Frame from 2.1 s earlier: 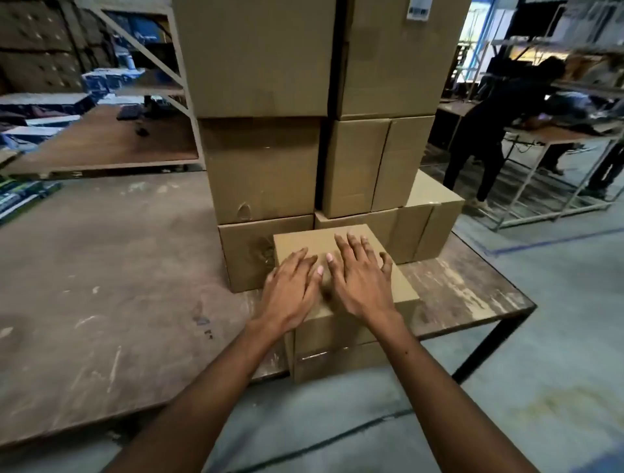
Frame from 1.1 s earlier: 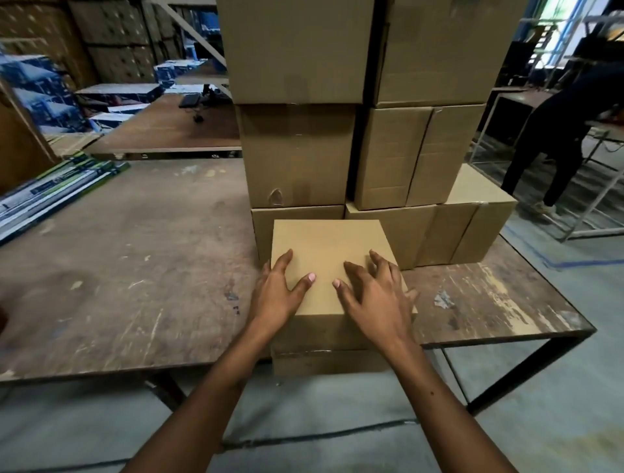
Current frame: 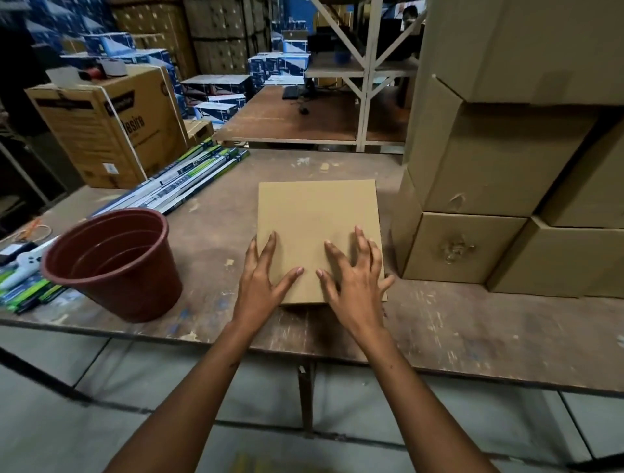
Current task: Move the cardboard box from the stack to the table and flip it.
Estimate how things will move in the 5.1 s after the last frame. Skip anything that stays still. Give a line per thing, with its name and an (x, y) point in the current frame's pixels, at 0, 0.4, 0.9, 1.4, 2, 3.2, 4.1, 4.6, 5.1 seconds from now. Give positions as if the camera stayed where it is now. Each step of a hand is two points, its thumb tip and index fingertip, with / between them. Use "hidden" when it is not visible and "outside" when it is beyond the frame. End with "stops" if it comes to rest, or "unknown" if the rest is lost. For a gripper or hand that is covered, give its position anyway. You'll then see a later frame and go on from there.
white barcode label with tape: hidden (313, 190) (313, 190) (313, 190) (313, 190) (317, 197) (312, 196) (307, 186) (313, 176)
left hand: (300, 267)/(271, 229) (310, 284)/(254, 232) (298, 255)/(264, 249) (307, 216)/(295, 202) (306, 216)/(300, 198) (304, 215)/(304, 198) (294, 215)/(307, 196) (298, 208)/(287, 187) (309, 199)/(306, 205)
right hand: (320, 268)/(330, 240) (327, 281)/(370, 238) (349, 281)/(378, 258) (331, 216)/(341, 193) (314, 216)/(321, 199) (317, 200)/(328, 198) (312, 200)/(325, 204) (306, 185)/(311, 193) (316, 178)/(318, 178)

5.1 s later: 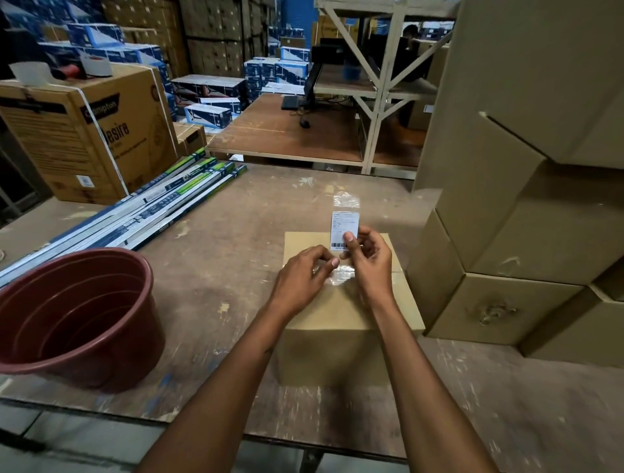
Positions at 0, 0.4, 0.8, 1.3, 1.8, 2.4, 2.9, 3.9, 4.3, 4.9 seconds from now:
small brown cardboard box: (343, 308) (343, 308) (343, 308) (343, 308) (343, 308) (343, 308) (343, 308) (343, 307) (345, 275) (329, 293)
white barcode label with tape: (344, 229) (341, 226) (311, 254) (250, 255) (139, 278) (89, 293) hidden hidden hidden hidden
left hand: (336, 256)/(330, 261) (323, 245)/(318, 259) (304, 259)/(302, 259) (244, 281)/(238, 271) (104, 291)/(117, 293) (77, 303)/(74, 303) (94, 290)/(96, 284) (320, 267)/(290, 240) (327, 261)/(287, 213) (320, 321)/(282, 282)
right hand: (347, 231)/(348, 229) (341, 231)/(352, 221) (304, 254)/(314, 245) (253, 269)/(252, 254) (155, 290)/(163, 274) (102, 294)/(111, 286) (130, 285)/(128, 277) (373, 271)/(370, 265) (370, 255)/(385, 231) (340, 324)/(376, 297)

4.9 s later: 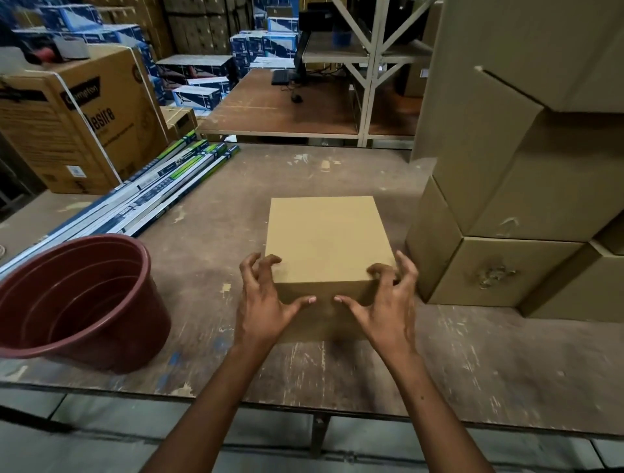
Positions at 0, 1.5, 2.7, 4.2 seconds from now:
left hand: (318, 292)/(278, 256) (307, 227)/(265, 210) (301, 280)/(285, 261) (313, 256)/(268, 200)
right hand: (339, 294)/(373, 266) (353, 236)/(377, 218) (342, 283)/(343, 265) (349, 260)/(389, 211)

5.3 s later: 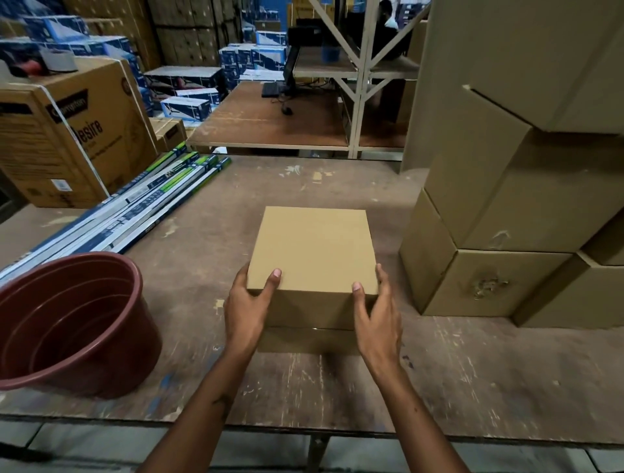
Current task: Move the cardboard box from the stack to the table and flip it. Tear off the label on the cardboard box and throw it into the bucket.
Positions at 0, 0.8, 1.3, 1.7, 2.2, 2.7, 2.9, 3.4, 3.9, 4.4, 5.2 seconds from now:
small brown cardboard box: (313, 278) (237, 232) (232, 229) (232, 227) (223, 232) stops
large brown cardboard box: (548, 60) (548, 60) (548, 60) (548, 60) (548, 60) (548, 60) (548, 60) (548, 60) outside outside (529, 151)
left hand: (276, 267)/(258, 259) (192, 209)/(179, 211) (187, 207)/(171, 209) (199, 211)/(165, 206) (307, 244)/(287, 213) (452, 244)/(428, 205) (532, 216)/(499, 174) (621, 151)/(578, 105) outside/(603, 30) (593, 108)/(556, 57) (373, 316)/(308, 270)
right hand: (359, 281)/(383, 262) (262, 217)/(278, 204) (244, 221)/(269, 205) (246, 221)/(267, 204) (316, 239)/(327, 217) (465, 240)/(479, 220) (544, 222)/(559, 200) outside outside outside (531, 313)/outside

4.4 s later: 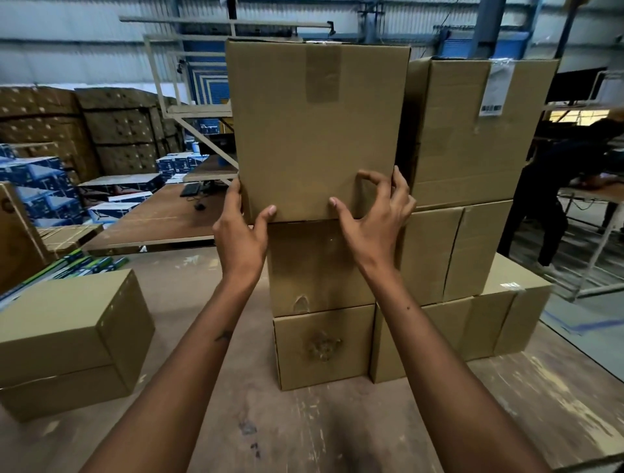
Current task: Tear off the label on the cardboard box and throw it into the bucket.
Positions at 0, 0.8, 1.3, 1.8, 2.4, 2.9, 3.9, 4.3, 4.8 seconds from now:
large brown cardboard box: (317, 132) (128, 238) (154, 393) (181, 438) (189, 416) (161, 430) (168, 378) (167, 407) (173, 412)
left hand: (272, 202)/(236, 172) (15, 413)/outside outside outside outside (75, 472)/(39, 445) (124, 419)/(34, 379) outside/(62, 451) outside/(68, 463)
right hand: (334, 196)/(364, 173) (127, 380)/(239, 315) outside/(239, 464) outside outside/(257, 462) (245, 432)/(253, 402) (174, 400)/(232, 348) (169, 464)/(236, 398) outside/(243, 439)

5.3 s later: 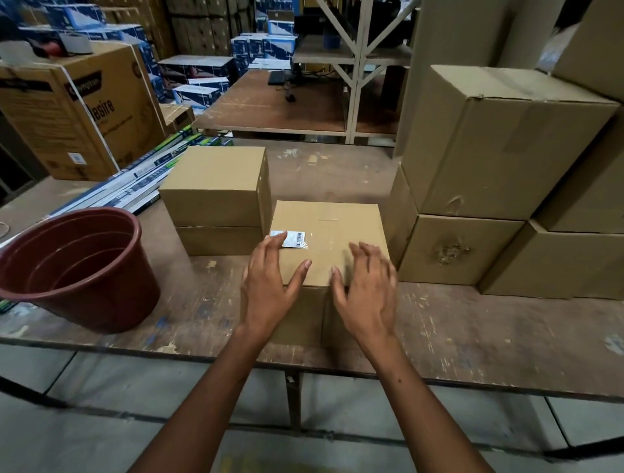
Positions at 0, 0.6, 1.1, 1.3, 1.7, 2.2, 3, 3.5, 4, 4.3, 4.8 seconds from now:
large brown cardboard box: (327, 268) (328, 272) (320, 275) (316, 283) (314, 282) (321, 280) (319, 275) (314, 267) stops
white barcode label with navy back: (289, 239) (289, 239) (252, 237) (244, 235) (243, 230) (271, 218) (237, 186) (209, 198) (174, 200) (131, 183) (67, 175)
left hand: (306, 257)/(284, 229) (287, 258)/(268, 237) (277, 259)/(261, 236) (269, 255)/(262, 236) (274, 250)/(268, 231) (279, 248)/(269, 230) (264, 227)/(262, 223) (250, 233)/(254, 234) (228, 233)/(235, 234) (208, 232)/(216, 231) (170, 229)/(177, 225)
right hand: (335, 262)/(354, 240) (293, 248)/(295, 232) (276, 245)/(284, 230) (275, 246)/(281, 233) (271, 236)/(286, 240) (289, 233)/(283, 226) (291, 226)/(273, 209) (257, 241)/(275, 212) (270, 238)/(268, 224) (248, 253)/(265, 231) (199, 243)/(207, 225)

